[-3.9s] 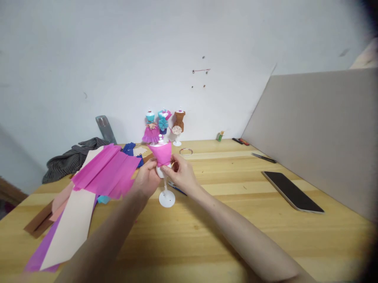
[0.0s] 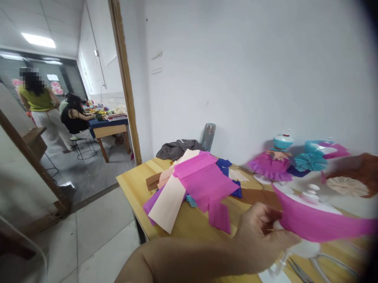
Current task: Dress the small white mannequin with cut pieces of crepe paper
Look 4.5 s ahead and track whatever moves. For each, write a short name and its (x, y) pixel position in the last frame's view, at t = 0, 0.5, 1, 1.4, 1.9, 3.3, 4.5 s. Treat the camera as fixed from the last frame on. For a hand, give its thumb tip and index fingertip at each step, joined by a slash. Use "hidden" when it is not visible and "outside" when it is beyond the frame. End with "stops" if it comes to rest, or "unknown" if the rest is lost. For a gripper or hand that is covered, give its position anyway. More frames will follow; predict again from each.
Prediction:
small white mannequin on a stand: (302, 245) (297, 239) (326, 233) (342, 246) (342, 247) (339, 248) (345, 256)
cut piece of pink crepe paper: (319, 222) (309, 219) (331, 202) (357, 221) (360, 225) (361, 223) (348, 222)
left hand: (321, 247)/(283, 220) (322, 250)/(282, 220) (333, 224)/(313, 208) (354, 244)/(329, 216) (346, 248)/(309, 203) (341, 237)/(330, 221) (346, 243)/(344, 230)

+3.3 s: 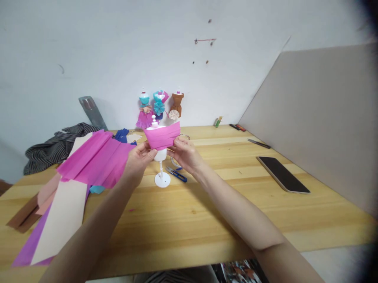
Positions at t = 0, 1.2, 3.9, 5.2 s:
small white mannequin on a stand: (160, 156) (163, 158) (161, 175) (150, 183)
cut piece of pink crepe paper: (162, 137) (160, 140) (191, 193) (172, 203)
left hand: (159, 150)/(158, 143) (161, 151)/(162, 144) (152, 189)/(157, 172) (148, 200)/(154, 192)
right hand: (173, 141)/(173, 143) (168, 143)/(169, 147) (175, 178)/(167, 153) (157, 188)/(153, 187)

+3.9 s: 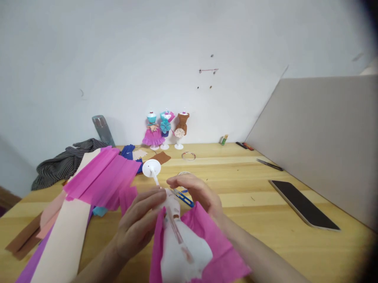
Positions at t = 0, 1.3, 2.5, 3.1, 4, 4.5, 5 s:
small white mannequin on a stand: (171, 209) (159, 216) (153, 199) (164, 192) (164, 194) (163, 193) (161, 190)
cut piece of pink crepe paper: (204, 236) (182, 242) (150, 195) (165, 174) (166, 176) (164, 176) (158, 173)
left hand: (160, 224)/(167, 208) (155, 234)/(162, 226) (151, 203)/(149, 192) (164, 186)/(166, 180) (164, 187)/(169, 178) (166, 187)/(167, 180) (164, 188)/(161, 177)
right hand: (185, 214)/(176, 184) (165, 221)/(161, 220) (166, 198)/(166, 195) (167, 184)/(169, 183) (167, 190)/(167, 185) (166, 188)/(164, 184) (179, 172)/(175, 160)

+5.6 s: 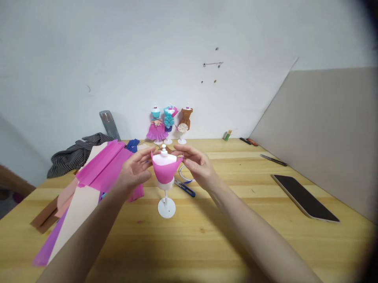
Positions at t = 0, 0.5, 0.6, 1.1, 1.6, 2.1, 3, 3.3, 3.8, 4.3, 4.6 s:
left hand: (153, 169)/(155, 147) (151, 163)/(152, 147) (152, 164)/(153, 150) (152, 164)/(149, 156) (153, 170)/(150, 161) (153, 168)/(151, 172) (146, 168)/(145, 168) (150, 166)/(146, 158) (158, 165)/(156, 162) (159, 165)/(157, 162) (160, 164)/(158, 161)
right hand: (184, 161)/(175, 147) (180, 164)/(181, 157) (181, 164)/(183, 160) (181, 166)/(184, 163) (181, 169)/(184, 168) (182, 167)/(187, 170) (184, 168)/(187, 169) (183, 165)/(184, 159) (175, 160)/(176, 158) (173, 158)/(173, 153) (173, 157)/(172, 151)

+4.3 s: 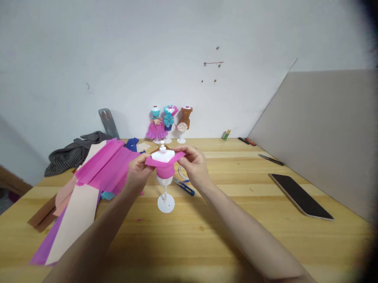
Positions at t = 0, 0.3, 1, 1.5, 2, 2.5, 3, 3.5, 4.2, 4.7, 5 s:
small white mannequin on a stand: (165, 180) (165, 180) (165, 180) (165, 180) (165, 180) (166, 178) (165, 168) (165, 182) stops
cut piece of pink crepe paper: (165, 167) (165, 168) (165, 170) (165, 169) (163, 181) (138, 204) (124, 187) (135, 188) stops
cut piece of brown crepe paper: (156, 151) (156, 151) (156, 151) (156, 151) (156, 151) (156, 151) (156, 151) (156, 151) (156, 155) (138, 148) (148, 186)
left hand: (160, 163)/(157, 161) (161, 162)/(159, 159) (160, 164)/(158, 157) (152, 164)/(151, 163) (154, 183)/(152, 181) (136, 200)/(130, 205) (123, 180)/(120, 185) unknown
right hand: (174, 156)/(174, 152) (173, 156)/(173, 150) (176, 158)/(175, 153) (180, 159)/(178, 157) (183, 171)/(182, 172) (165, 197)/(165, 192) (169, 190)/(171, 194) (163, 202)/(170, 205) (165, 198)/(175, 203) (162, 178)/(165, 175) (156, 183)/(152, 173)

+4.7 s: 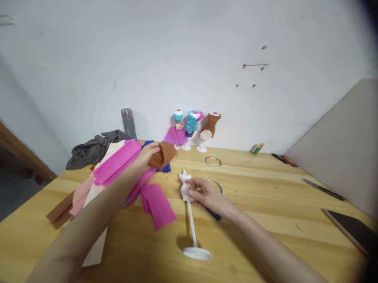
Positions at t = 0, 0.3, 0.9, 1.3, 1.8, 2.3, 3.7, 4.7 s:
cut piece of brown crepe paper: (163, 156) (174, 205) (180, 159) (180, 159) (180, 159) (180, 159) hidden hidden
cut piece of dark blue crepe paper: (165, 168) (165, 168) (162, 164) (172, 147) (200, 180) (201, 174) (197, 166) (195, 162)
left hand: (166, 150)/(167, 152) (175, 189)/(174, 192) (161, 196)/(164, 194) (166, 177)/(167, 175) (195, 169)/(191, 172) (198, 168)/(195, 166) (173, 163)/(172, 157) (163, 156)/(163, 152)
right hand: (185, 193)/(188, 189) (178, 199)/(173, 185) (164, 164)/(168, 161) (176, 155)/(176, 157) (206, 169)/(196, 162) (205, 173)/(202, 169) (221, 160)/(223, 161) (229, 157)/(234, 163)

